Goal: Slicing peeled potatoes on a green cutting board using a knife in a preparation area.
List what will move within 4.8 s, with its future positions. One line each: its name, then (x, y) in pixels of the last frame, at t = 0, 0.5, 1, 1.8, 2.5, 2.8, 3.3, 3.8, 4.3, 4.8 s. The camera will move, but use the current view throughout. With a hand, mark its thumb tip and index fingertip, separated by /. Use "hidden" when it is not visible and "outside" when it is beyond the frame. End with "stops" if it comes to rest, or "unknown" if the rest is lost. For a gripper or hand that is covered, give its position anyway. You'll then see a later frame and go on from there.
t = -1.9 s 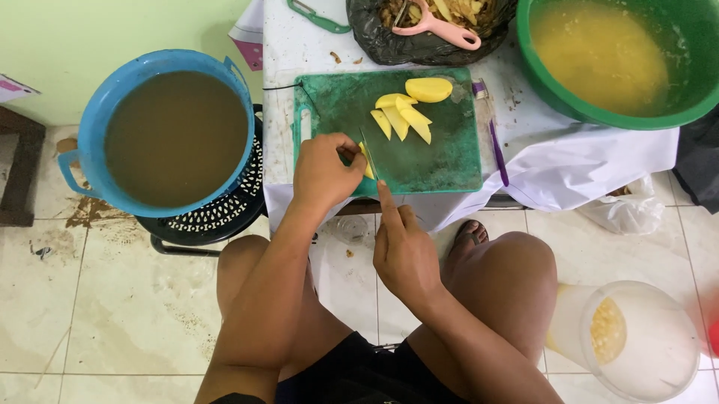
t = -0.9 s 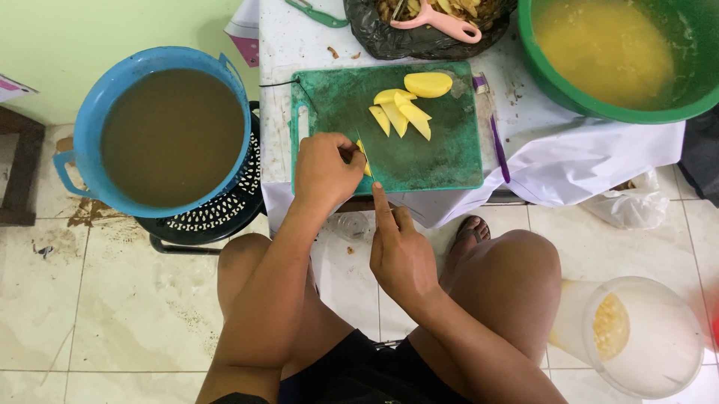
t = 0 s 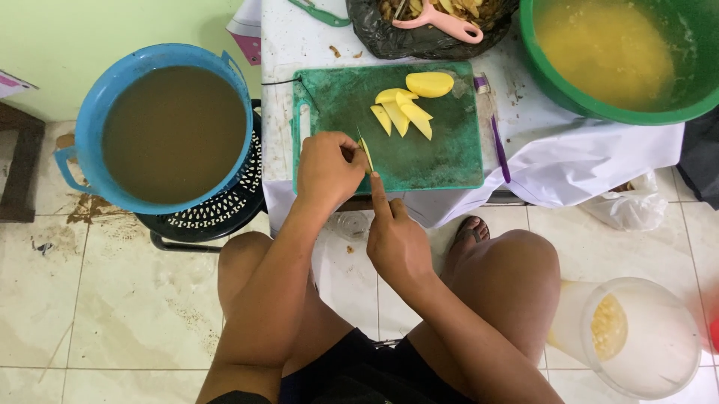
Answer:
black-handled kitchen knife: (367, 155) (373, 174) (405, 166) (398, 171) (370, 165) (370, 170) (368, 165) (366, 159) (372, 174) (407, 165)
left hand: (356, 153)/(359, 152) (356, 154)/(360, 156) (358, 153)/(360, 150) (371, 155)/(382, 115) (356, 152)/(358, 153) (354, 152)/(358, 156) (354, 154)/(357, 158) (353, 153)/(357, 157) (352, 153)/(357, 157) (380, 147)/(387, 135)
right hand: (383, 221)/(376, 178) (391, 238)/(382, 192) (418, 212)/(405, 180) (411, 215)/(397, 183) (387, 226)/(377, 186) (384, 228)/(374, 186) (383, 228)/(373, 185) (379, 223)/(373, 179) (390, 235)/(380, 193) (418, 210)/(406, 176)

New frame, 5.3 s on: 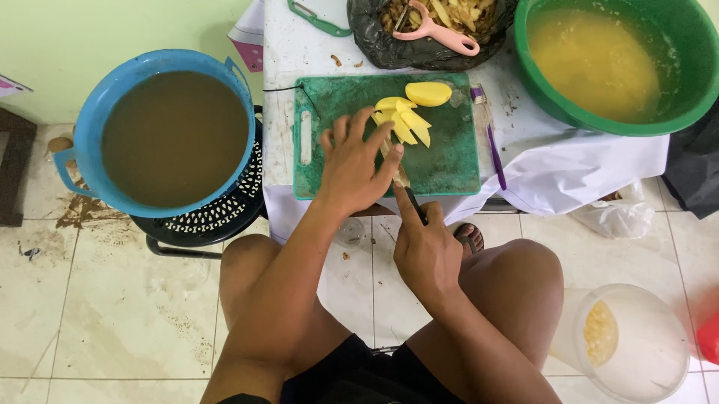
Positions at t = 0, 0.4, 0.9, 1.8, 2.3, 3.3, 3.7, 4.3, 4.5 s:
black-handled kitchen knife: (401, 180) (386, 166) (369, 175) (366, 171) (366, 172) (411, 178) (378, 174) (365, 172) (364, 170)
left hand: (398, 146)/(392, 129) (354, 156)/(357, 154) (354, 162)/(359, 164) (353, 162)/(358, 164) (353, 162)/(357, 163) (404, 147)/(403, 124) (349, 159)/(350, 154) (352, 170)/(350, 160) (352, 170)/(350, 160)
right hand: (411, 219)/(398, 187) (398, 226)/(394, 187) (380, 232)/(373, 190) (377, 236)/(371, 191) (379, 234)/(373, 190) (416, 216)/(403, 180) (391, 230)/(386, 188) (381, 234)/(373, 192) (380, 235)/(371, 193)

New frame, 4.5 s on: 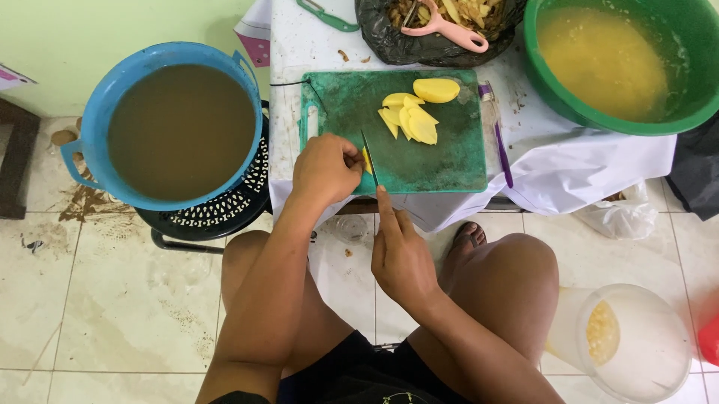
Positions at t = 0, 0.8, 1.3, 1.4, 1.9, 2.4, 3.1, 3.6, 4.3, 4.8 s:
black-handled kitchen knife: (372, 166) (371, 165) (383, 184) (384, 185) (417, 168) (439, 173) (449, 175) (471, 164) (484, 159) (412, 176)
small peeled potato piece: (366, 160) (365, 157) (367, 157) (367, 158) (367, 160) (392, 128) hidden hidden hidden hidden
peeled potato half: (437, 90) (437, 90) (437, 90) (437, 90) (437, 90) (437, 90) (437, 90) (440, 91) (433, 76) (353, 144)
left hand: (360, 166)/(357, 156) (356, 165)/(360, 159) (360, 166)/(362, 161) (360, 164)/(362, 153) (362, 161)/(368, 159) (387, 134)/(393, 124) (420, 145)/(415, 136) (423, 107)/(425, 85) (444, 80)/(429, 73) (366, 129)/(356, 126)
right hand: (387, 231)/(379, 189) (384, 228)/(378, 186) (411, 247)/(396, 207) (413, 243)/(399, 207) (440, 221)/(425, 186) (464, 210)/(455, 176) (471, 206)/(461, 174) (487, 200)/(484, 166) (499, 195)/(499, 160) (433, 209)/(422, 182)

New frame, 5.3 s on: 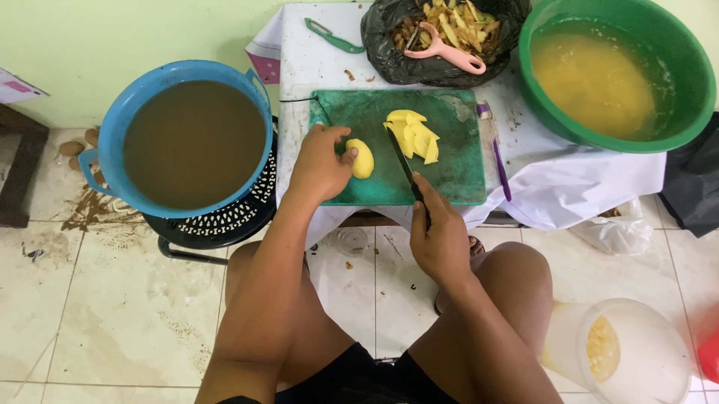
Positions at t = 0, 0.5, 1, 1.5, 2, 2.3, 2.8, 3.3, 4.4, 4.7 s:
black-handled kitchen knife: (406, 168) (390, 173) (375, 167) (373, 169) (370, 167) (370, 163) (394, 165) (371, 167) (371, 172) (371, 179)
left hand: (354, 149)/(347, 132) (365, 167)/(361, 143) (363, 156)/(361, 147) (363, 158)/(361, 151) (362, 157)/(361, 149) (362, 155)/(359, 147) (362, 159)/(362, 151) stops
right hand: (422, 205)/(414, 173) (401, 215)/(396, 180) (390, 227)/(383, 188) (384, 231)/(380, 189) (379, 228)/(376, 183) (379, 222)/(376, 179) (405, 224)/(401, 182) (383, 232)/(378, 190) (377, 229)/(375, 182) (383, 242)/(378, 199)

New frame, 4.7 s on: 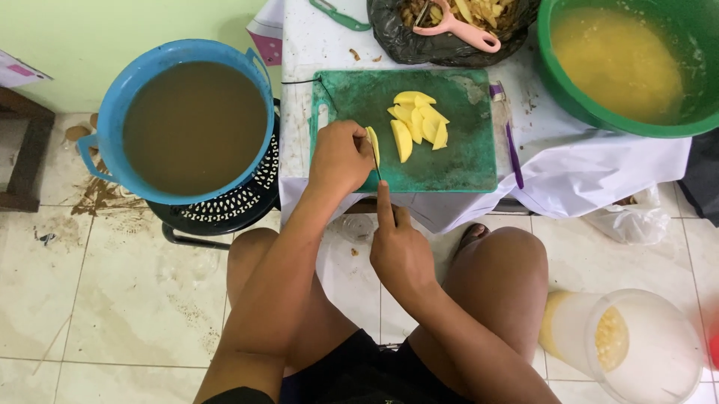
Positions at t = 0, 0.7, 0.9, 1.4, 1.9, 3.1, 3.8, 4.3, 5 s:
black-handled kitchen knife: (376, 165) (375, 150) (376, 151) (375, 151) (384, 148) (375, 153) (373, 151) (386, 160) (397, 166)
left hand: (367, 143)/(366, 138) (367, 143)/(366, 139) (366, 144)/(366, 140) (366, 144)/(366, 140) (365, 142)/(366, 136) (361, 144)/(362, 156) (363, 141)/(362, 145) (360, 140)/(365, 144) (383, 155)/(388, 146)
right hand: (387, 231)/(383, 186) (385, 208)/(383, 165) (390, 212)/(384, 170) (389, 210)/(383, 168) (397, 211)/(393, 168) (387, 221)/(383, 176) (381, 211)/(380, 163) (403, 223)/(396, 180) (412, 215)/(400, 174)

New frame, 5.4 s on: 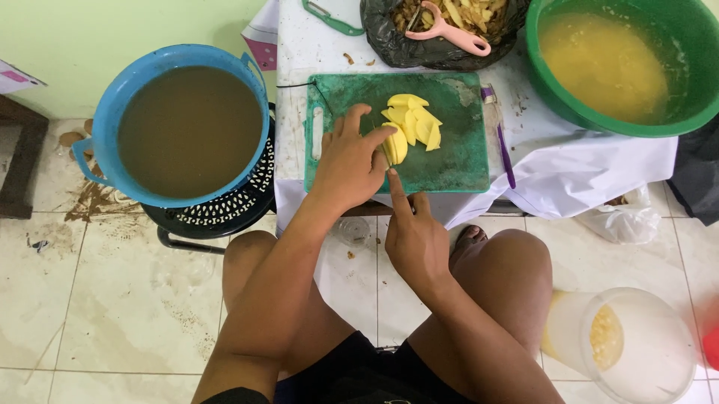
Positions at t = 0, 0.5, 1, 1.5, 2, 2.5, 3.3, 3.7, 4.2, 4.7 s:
black-handled kitchen knife: (389, 165) (382, 154) (371, 158) (369, 160) (369, 159) (365, 156) (392, 171) (391, 172) (387, 154) (367, 159)
left hand: (376, 153)/(393, 133) (357, 149)/(358, 145) (356, 148)/(357, 152) (353, 149)/(358, 154) (355, 150)/(357, 154) (355, 150)/(358, 155) (359, 143)/(364, 138) (376, 152)/(381, 146) (357, 126)/(360, 124) (350, 157)/(352, 149)
right hand: (404, 212)/(391, 172) (401, 213)/(391, 175) (386, 222)/(379, 180) (381, 224)/(376, 181) (379, 223)/(375, 178) (374, 216)/(371, 171) (407, 212)/(391, 179) (406, 213)/(391, 180) (401, 213)/(395, 174) (383, 224)/(375, 182)

